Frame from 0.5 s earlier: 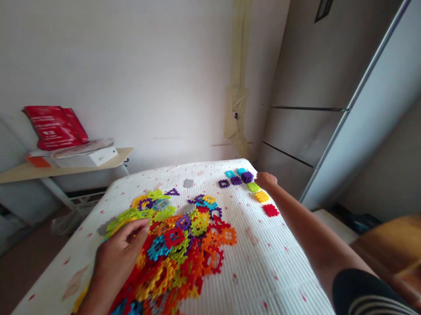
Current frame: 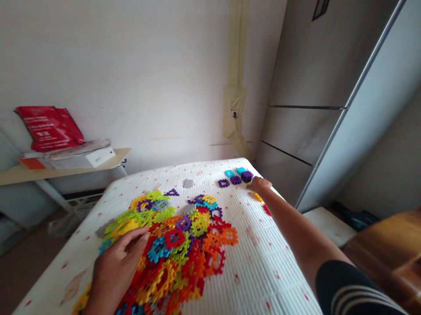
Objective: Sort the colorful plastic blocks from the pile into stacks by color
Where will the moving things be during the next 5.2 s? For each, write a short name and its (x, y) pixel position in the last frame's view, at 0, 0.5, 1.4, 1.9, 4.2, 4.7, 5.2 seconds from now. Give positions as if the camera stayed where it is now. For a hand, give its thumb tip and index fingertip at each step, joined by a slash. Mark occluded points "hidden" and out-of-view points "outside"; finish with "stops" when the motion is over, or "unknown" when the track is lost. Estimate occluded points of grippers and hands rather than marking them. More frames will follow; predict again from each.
lime green square block: hidden hidden hidden (154, 233) (253, 184) stops
left hand: (147, 235)/(146, 233) (142, 228)/(147, 224) (161, 216)/(162, 222) (144, 226)/(146, 222) unknown

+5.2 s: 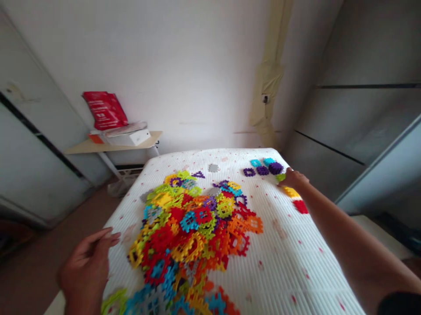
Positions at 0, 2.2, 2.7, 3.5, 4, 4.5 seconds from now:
blue window block: hidden hidden (231, 189) (231, 189) (234, 189) (214, 186)
yellow window block: (234, 186) (234, 186) (234, 186) (233, 180) (239, 178) (231, 184)
pile of colorful plastic blocks: (192, 234) (186, 231) (183, 227) (189, 222) stops
right hand: (277, 185)/(287, 173) (221, 252)/(222, 213) (230, 249)/(221, 218) (237, 191)/(232, 185) (243, 190)/(240, 181) (239, 191)/(236, 183)

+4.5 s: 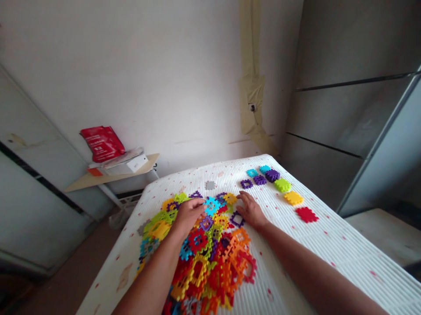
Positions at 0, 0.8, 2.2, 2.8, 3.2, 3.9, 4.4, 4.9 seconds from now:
blue window block: (211, 207) (202, 223) (248, 170) hidden hidden (248, 171) stops
yellow window block: (230, 199) hidden (217, 205) stops
left hand: (206, 205)/(208, 204) (198, 218)/(194, 207) (199, 218)/(201, 215) stops
right hand: (239, 207)/(235, 198) (207, 236)/(201, 216) (253, 174)/(246, 166) unknown

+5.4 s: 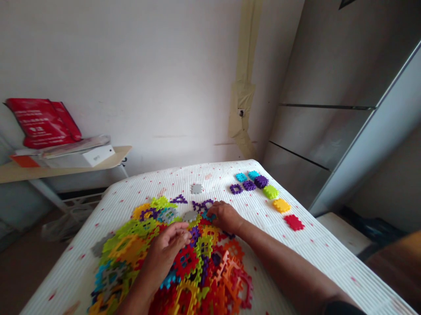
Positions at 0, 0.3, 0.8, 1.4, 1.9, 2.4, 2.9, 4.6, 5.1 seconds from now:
blue window block: (209, 215) (207, 209) (194, 237) (188, 229) (235, 171) (238, 175) stops
gray openwork block: (167, 214) (167, 214) (167, 214) (167, 214) (167, 214) (167, 214) (167, 214) (176, 213) (185, 227)
left hand: (188, 232)/(187, 227) (188, 231)/(188, 226) (188, 234)/(187, 233) (188, 234)/(182, 242) (189, 233)/(189, 237) (189, 234)/(188, 237) (189, 235)/(188, 238) (134, 227)/(138, 221) (139, 227)/(140, 220)
right hand: (214, 221)/(209, 218) (212, 207)/(207, 206) (196, 233)/(196, 220) (191, 243)/(187, 221) (236, 178)/(233, 168) (244, 179)/(237, 173) (246, 181)/(238, 176) (187, 212)/(183, 214) (195, 225)/(187, 224)

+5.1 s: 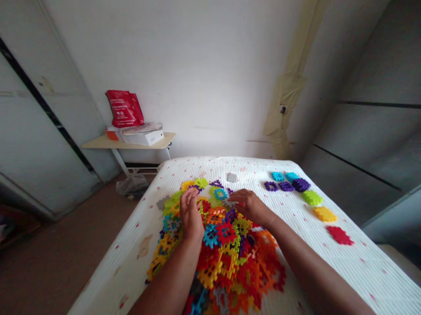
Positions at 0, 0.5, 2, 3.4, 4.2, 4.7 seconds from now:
gray openwork block: (230, 204) (233, 196) stops
red window block: (226, 233) (223, 233) hidden hidden (239, 221) (239, 221)
blue square block: hidden hidden (220, 215) (234, 197) (278, 180) (294, 174)
left hand: (194, 195)/(194, 190) (195, 195)/(193, 190) (204, 196)/(202, 191) (224, 204)/(219, 201) (220, 202)/(215, 201) (219, 203)/(214, 202)
right hand: (234, 206)/(227, 204) (220, 248)/(217, 232) (229, 218)/(224, 218) (230, 211)/(226, 197) unknown

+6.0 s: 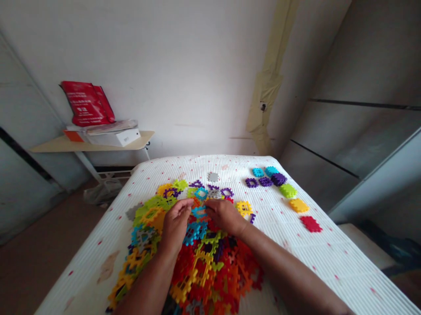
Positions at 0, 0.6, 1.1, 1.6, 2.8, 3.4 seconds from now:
blue open frame block: (200, 213) (204, 212) (204, 215) (219, 196) hidden (243, 172)
left hand: (193, 206)/(193, 202) (198, 208)/(195, 201) (198, 209)/(194, 200) (199, 208)/(193, 200) (192, 205)/(188, 198) (187, 205)/(185, 197)
right hand: (208, 211)/(206, 215) (209, 209)/(205, 202) (206, 226)/(199, 210) (221, 204)/(214, 189) (234, 173)/(230, 167) (200, 198)/(201, 190)

